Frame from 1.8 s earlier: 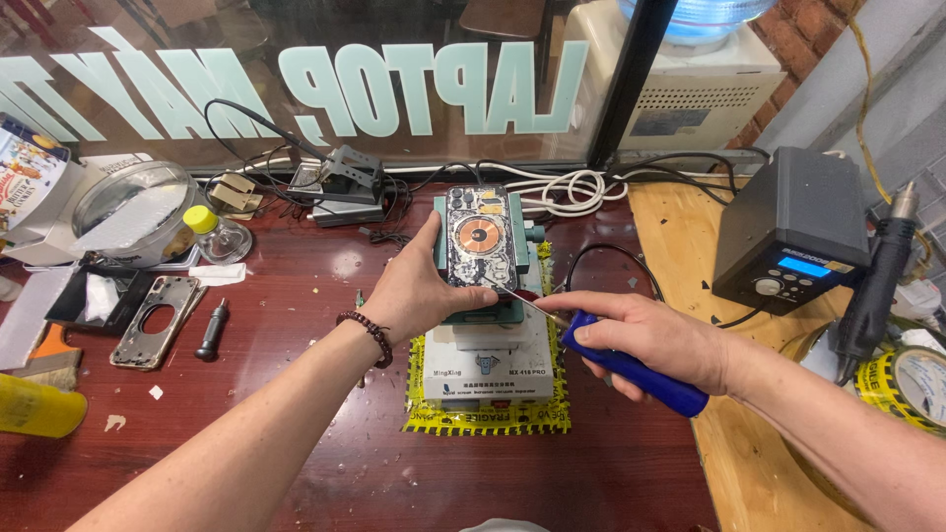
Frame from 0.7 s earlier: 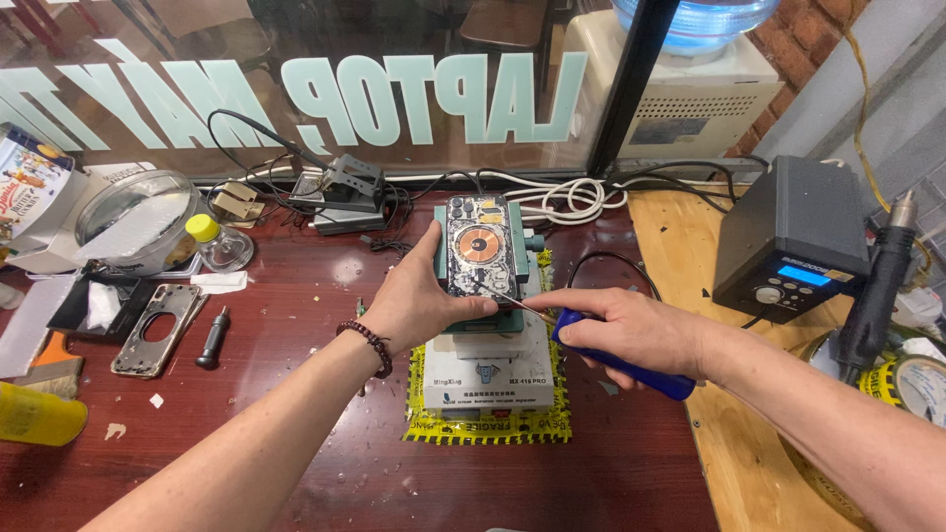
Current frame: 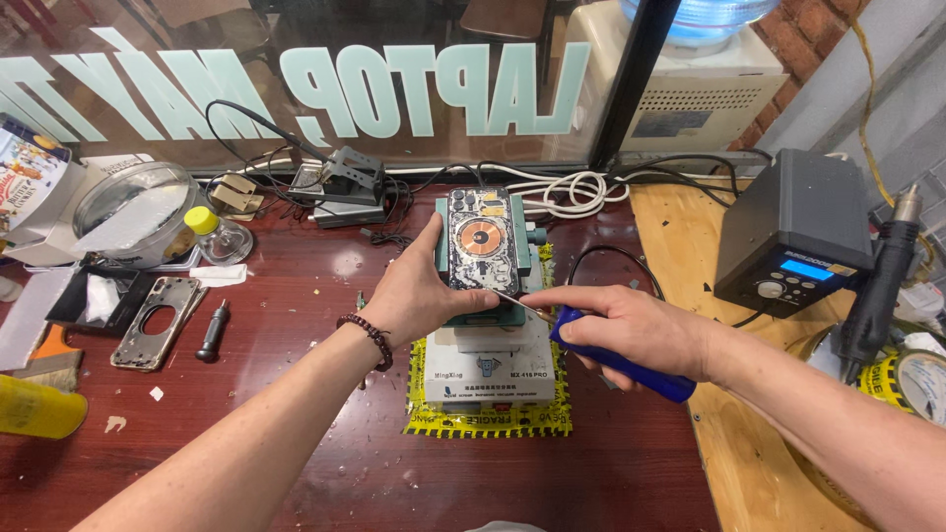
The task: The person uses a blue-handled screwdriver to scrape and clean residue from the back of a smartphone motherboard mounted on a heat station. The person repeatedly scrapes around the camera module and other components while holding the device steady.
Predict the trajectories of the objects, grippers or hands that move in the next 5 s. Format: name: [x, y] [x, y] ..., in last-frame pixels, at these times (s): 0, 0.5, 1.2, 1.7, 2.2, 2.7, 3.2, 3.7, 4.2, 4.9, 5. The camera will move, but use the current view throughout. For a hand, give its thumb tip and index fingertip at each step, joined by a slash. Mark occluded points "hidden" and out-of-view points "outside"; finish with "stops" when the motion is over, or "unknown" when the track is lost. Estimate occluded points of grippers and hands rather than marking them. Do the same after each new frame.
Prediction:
blue-handled screwdriver: [591, 349] [585, 325] [588, 324] [590, 321] [592, 321] [588, 325] [588, 318] [576, 317] [570, 317] [581, 318] [580, 319]
left hand: [494, 307]/[436, 211] [497, 305]/[452, 218] [498, 305]/[442, 209] [497, 307]/[436, 211] [497, 306]/[437, 210] [497, 306]/[440, 210] [498, 305]/[439, 210] [496, 306]/[451, 217] [497, 307]/[433, 213] [476, 314]/[433, 212] [472, 315]/[431, 215]
right hand: [562, 336]/[515, 302] [550, 311]/[516, 276] [556, 313]/[518, 277] [562, 310]/[520, 276] [563, 310]/[521, 277] [558, 315]/[516, 280] [559, 308]/[515, 274] [548, 308]/[506, 274] [543, 312]/[501, 280] [554, 314]/[511, 290] [555, 313]/[511, 289]

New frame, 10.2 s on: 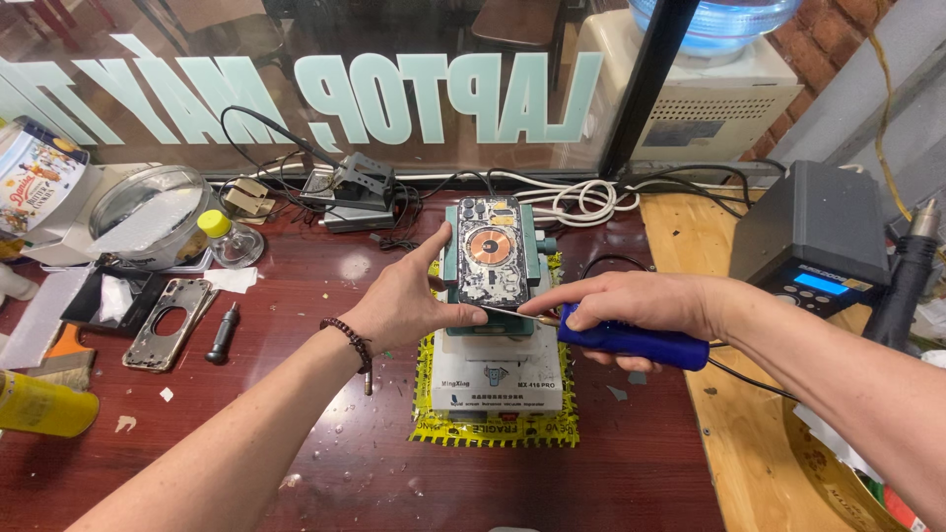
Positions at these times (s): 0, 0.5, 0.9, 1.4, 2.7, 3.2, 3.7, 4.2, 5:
blue-handled screwdriver: [591, 331] [608, 323] [608, 325] [606, 329] [582, 325] [578, 335] [584, 320] [581, 321] [574, 312]
right hand: [578, 324]/[525, 312] [591, 315]/[542, 301] [597, 319]/[542, 304] [596, 324]/[539, 306] [567, 316]/[518, 289] [560, 326]/[507, 300] [559, 308]/[517, 287] [559, 311]/[517, 288] [555, 302]/[511, 275]

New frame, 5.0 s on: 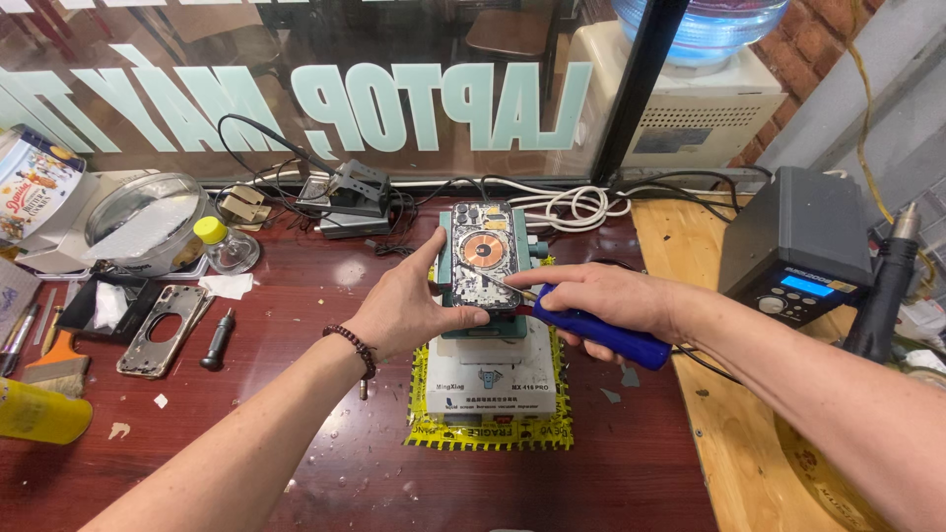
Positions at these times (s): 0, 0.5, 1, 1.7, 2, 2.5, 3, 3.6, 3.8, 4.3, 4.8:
blue-handled screwdriver: [566, 315] [574, 314] [572, 330] [572, 339] [570, 330] [574, 332] [569, 335] [574, 329] [574, 330] [573, 327] [571, 335]
right hand: [547, 305]/[504, 279] [552, 308]/[505, 282] [551, 326]/[509, 296] [557, 333]/[508, 306] [547, 323]/[506, 297] [552, 328]/[508, 302] [555, 328]/[506, 299] [554, 325]/[508, 298] [553, 324]/[510, 298] [554, 325]/[509, 301] [554, 334]/[505, 303]

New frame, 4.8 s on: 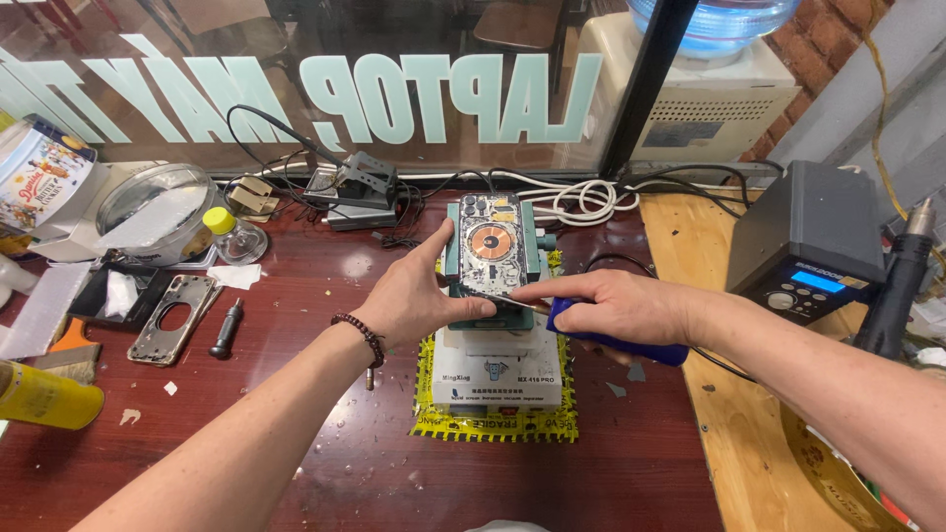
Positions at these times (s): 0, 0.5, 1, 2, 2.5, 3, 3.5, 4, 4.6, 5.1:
blue-handled screwdriver: [578, 328] [513, 307] [403, 278] [390, 292] [414, 313] [565, 388] [552, 381] [557, 372] [577, 361] [598, 350]
left hand: [490, 317]/[442, 218] [423, 228]/[443, 247] [419, 223]/[424, 221] [416, 251]/[426, 248] [332, 259]/[335, 232] [490, 256]/[479, 176] [532, 319]/[519, 201] stops
right hand: [561, 326]/[512, 295] [491, 276]/[467, 242] [386, 274]/[390, 244] [352, 266]/[393, 266] [376, 297]/[400, 285] [536, 342]/[551, 329] [523, 340]/[539, 320] [532, 333]/[545, 311] [546, 326]/[550, 301] [565, 323]/[563, 297]

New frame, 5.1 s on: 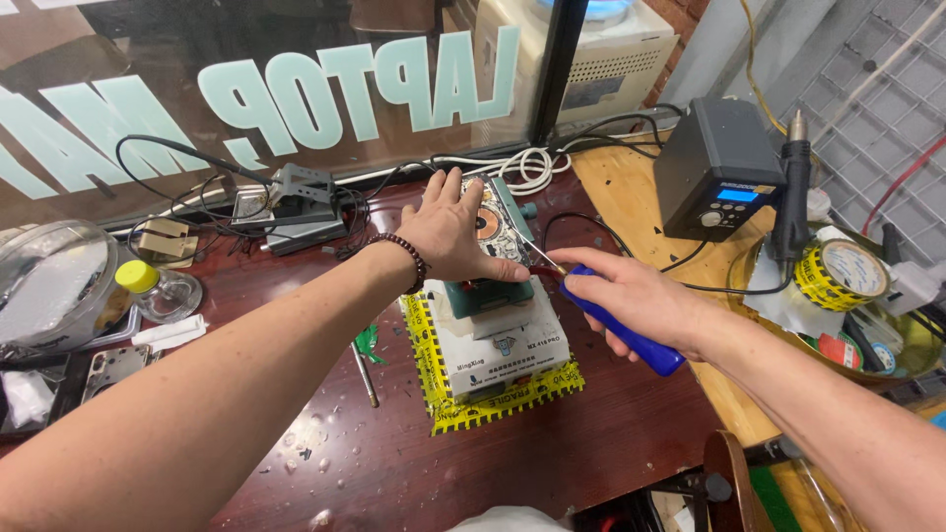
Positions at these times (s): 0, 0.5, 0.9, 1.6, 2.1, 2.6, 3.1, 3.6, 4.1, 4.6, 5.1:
blue-handled screwdriver: [596, 299] [606, 305] [621, 306] [607, 283] [563, 293] [563, 289] [556, 301] [540, 308] [549, 324] [565, 337] [552, 341]
left hand: [522, 288]/[474, 179] [525, 285]/[475, 179] [508, 289]/[447, 180] [500, 289]/[417, 194] [466, 277]/[408, 230] [438, 274]/[413, 241] [456, 265]/[421, 233] [455, 263]/[427, 229] [458, 275]/[425, 230] stops
right hand: [564, 281]/[548, 260] [575, 293]/[557, 269] [585, 300]/[552, 272] [583, 296]/[543, 265] [538, 304]/[506, 268] [543, 298]/[508, 264] [532, 309]/[501, 272] [517, 313]/[492, 278] [518, 320]/[497, 288] [535, 331]/[506, 295] [523, 327]/[499, 301]

